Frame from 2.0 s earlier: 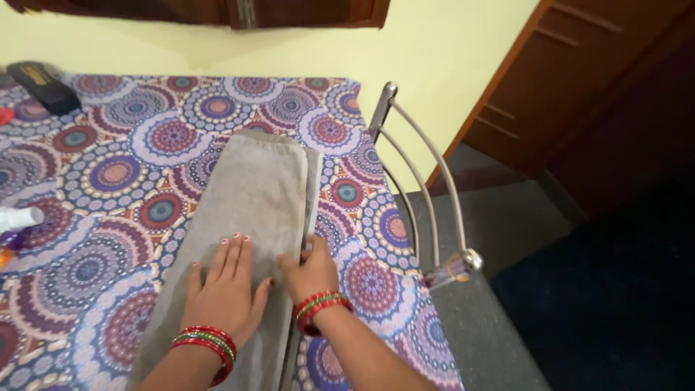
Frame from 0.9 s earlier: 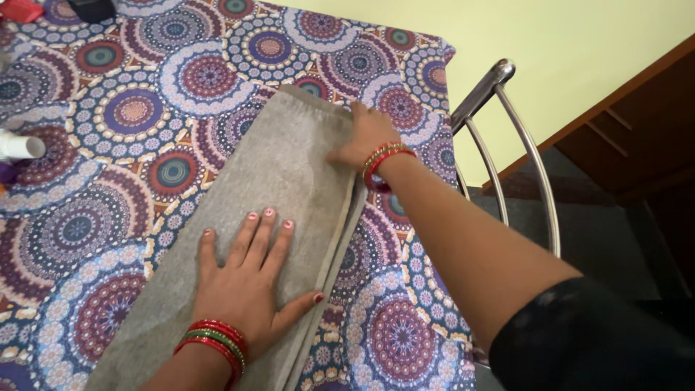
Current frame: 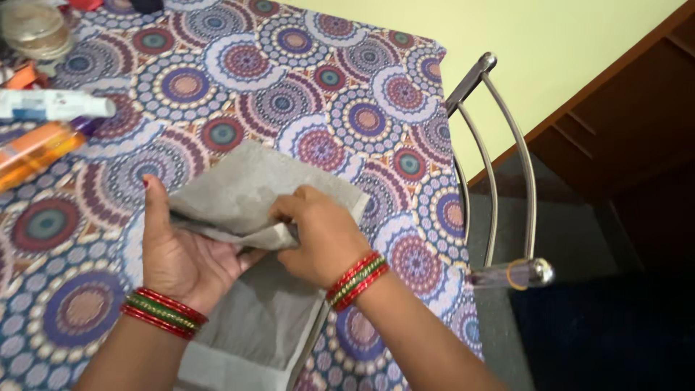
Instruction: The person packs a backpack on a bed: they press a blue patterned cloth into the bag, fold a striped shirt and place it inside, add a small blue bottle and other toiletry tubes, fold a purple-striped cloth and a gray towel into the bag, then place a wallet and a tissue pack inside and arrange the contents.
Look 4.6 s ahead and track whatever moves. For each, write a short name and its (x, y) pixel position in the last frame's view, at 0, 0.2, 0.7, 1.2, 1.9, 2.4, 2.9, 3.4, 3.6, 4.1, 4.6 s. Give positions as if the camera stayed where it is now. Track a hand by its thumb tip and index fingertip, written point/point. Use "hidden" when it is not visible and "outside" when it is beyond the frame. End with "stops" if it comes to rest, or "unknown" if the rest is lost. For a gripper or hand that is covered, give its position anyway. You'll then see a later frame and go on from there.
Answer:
gray towel: (266, 223) (261, 249) (257, 277) (251, 294) (249, 302) (212, 323) (234, 315) (185, 324) (74, 284) hidden hidden
left hand: (140, 181)/(232, 173) (172, 225)/(194, 217) (187, 303)/(185, 257) (286, 312)/(254, 226) (227, 256)/(231, 242) (128, 273)/(163, 270) (194, 323)/(148, 292) (157, 305)/(160, 273) (21, 269)/(45, 223) unknown
right hand: (286, 252)/(277, 220) (277, 302)/(272, 265) (268, 378)/(261, 361) (291, 251)/(303, 219) (284, 250)/(292, 218) outside/(196, 347) outside/(209, 358) (180, 326)/(202, 195) (84, 288)/(82, 208) unknown

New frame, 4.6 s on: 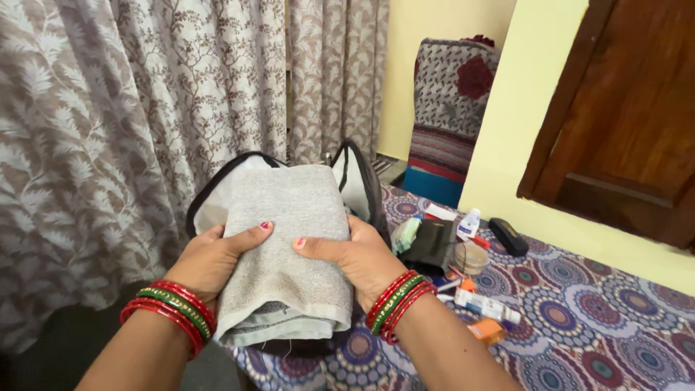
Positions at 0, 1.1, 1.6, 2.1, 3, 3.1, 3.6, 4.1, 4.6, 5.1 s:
gray towel: (285, 252) (325, 213) (340, 226) (339, 242) (344, 238) (341, 235) (340, 211) stops
left hand: (267, 228)/(272, 225) (323, 213)/(301, 180) (341, 231)/(332, 208) (336, 240)/(339, 217) (342, 235)/(340, 215) (344, 227)/(339, 208) (355, 175)/(345, 150) (427, 204)/(415, 165) (460, 233)/(448, 190) (458, 254)/(436, 216)
right hand: (300, 242)/(304, 220) (341, 213)/(342, 196) (354, 234)/(353, 219) (341, 240)/(351, 226) (346, 245)/(362, 230) (342, 243)/(360, 223) (357, 203)/(364, 163) (427, 225)/(430, 172) (456, 252)/(466, 199) (454, 265)/(467, 227)

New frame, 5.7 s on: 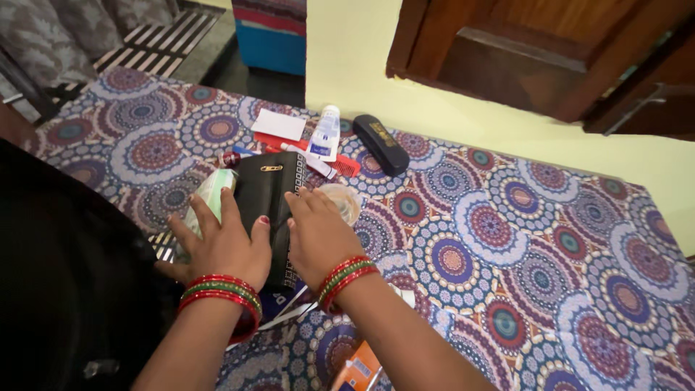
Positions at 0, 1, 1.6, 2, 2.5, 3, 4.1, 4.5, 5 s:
green and white tissue pack: (212, 198) (231, 229) (241, 227) (246, 227) (250, 215) (120, 163) hidden hidden hidden
black backpack with light lining: (71, 282) (71, 282) (71, 282) (71, 282) (71, 282) (71, 282) (71, 282) outside outside
left hand: (264, 222)/(222, 189) (288, 263)/(246, 228) (274, 260)/(213, 221) (262, 257)/(200, 225) (243, 235)/(240, 205) (186, 106)/(208, 75) outside outside outside
right hand: (292, 223)/(291, 194) (300, 252)/(329, 196) (322, 262)/(336, 208) (310, 270)/(315, 221) (275, 212)/(289, 215) (215, 152)/(241, 117) outside outside outside

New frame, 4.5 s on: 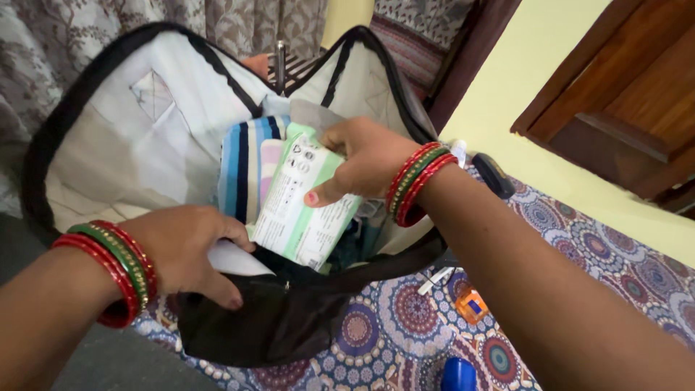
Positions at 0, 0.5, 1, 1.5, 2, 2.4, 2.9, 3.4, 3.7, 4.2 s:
green and white tissue pack: (307, 201) (273, 232) (250, 241) (244, 281) (252, 290) (261, 301) stops
left hand: (231, 303)/(234, 254) (220, 281)/(225, 275) (211, 270)/(220, 265) (212, 282)/(222, 277) (210, 281)/(213, 279) (229, 245)/(230, 216) (315, 177)/(323, 121) (466, 229)/(478, 168) (494, 255)/(488, 195) (489, 259)/(470, 205)
right hand: (308, 207)/(314, 171) (275, 241)/(273, 179) (252, 272)/(258, 211) (267, 299)/(272, 278) (264, 295)/(263, 283) (257, 258)/(268, 231) (330, 221)/(336, 179) (488, 235)/(482, 205) (506, 260)/(501, 220) (473, 293)/(494, 226)

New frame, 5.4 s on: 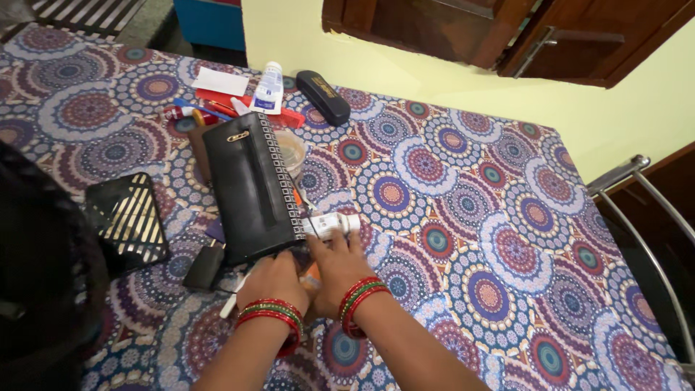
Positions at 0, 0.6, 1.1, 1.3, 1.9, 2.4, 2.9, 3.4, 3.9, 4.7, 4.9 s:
orange bottle with purple cap: (311, 277) (309, 259) (262, 243) (240, 251) hidden hidden hidden hidden outside outside outside
black backpack with light lining: (43, 272) (43, 272) (43, 272) (43, 272) (43, 272) (43, 272) (43, 272) outside outside outside outside
left hand: (306, 287)/(291, 268) (313, 283)/(298, 258) (270, 285)/(233, 249) (261, 284)/(223, 238) outside unknown
right hand: (302, 296)/(311, 227) (293, 317)/(327, 217) (299, 234)/(324, 177) (259, 218)/(278, 177) unknown

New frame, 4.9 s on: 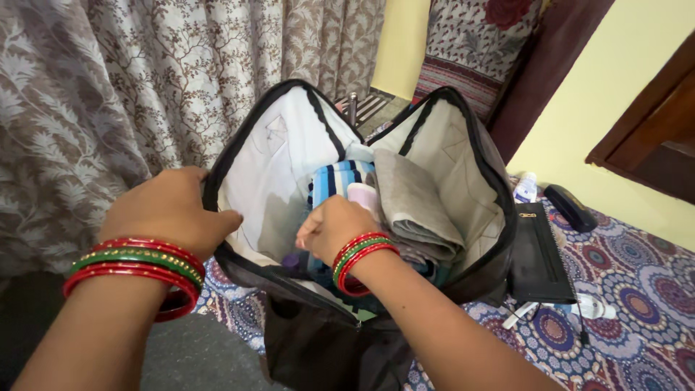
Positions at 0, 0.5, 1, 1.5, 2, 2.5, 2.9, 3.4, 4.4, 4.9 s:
black wallet with patterned flap: (539, 254) (539, 254) (539, 254) (539, 254) (516, 250) (502, 261) (528, 239) (583, 226) (557, 157) (367, 167)
black backpack with light lining: (358, 228) (463, 213) stops
left hand: (237, 218)/(209, 186) (310, 181)/(286, 137) (505, 153)/(486, 125) (551, 206)/(522, 162) (507, 267)/(473, 234) (506, 284)/(480, 273) (521, 248)/(506, 250) (584, 218)/(577, 226) (535, 128)/(530, 134) (360, 135)/(323, 113)
right hand: (306, 242)/(305, 242) (325, 185)/(369, 204) (543, 134)/(521, 130) (586, 207)/(586, 179) (528, 268)/(548, 235) (521, 290)/(547, 254) (548, 265)/(598, 221) (576, 241)/(618, 207) (586, 143)/(606, 115) (379, 155)/(431, 103)

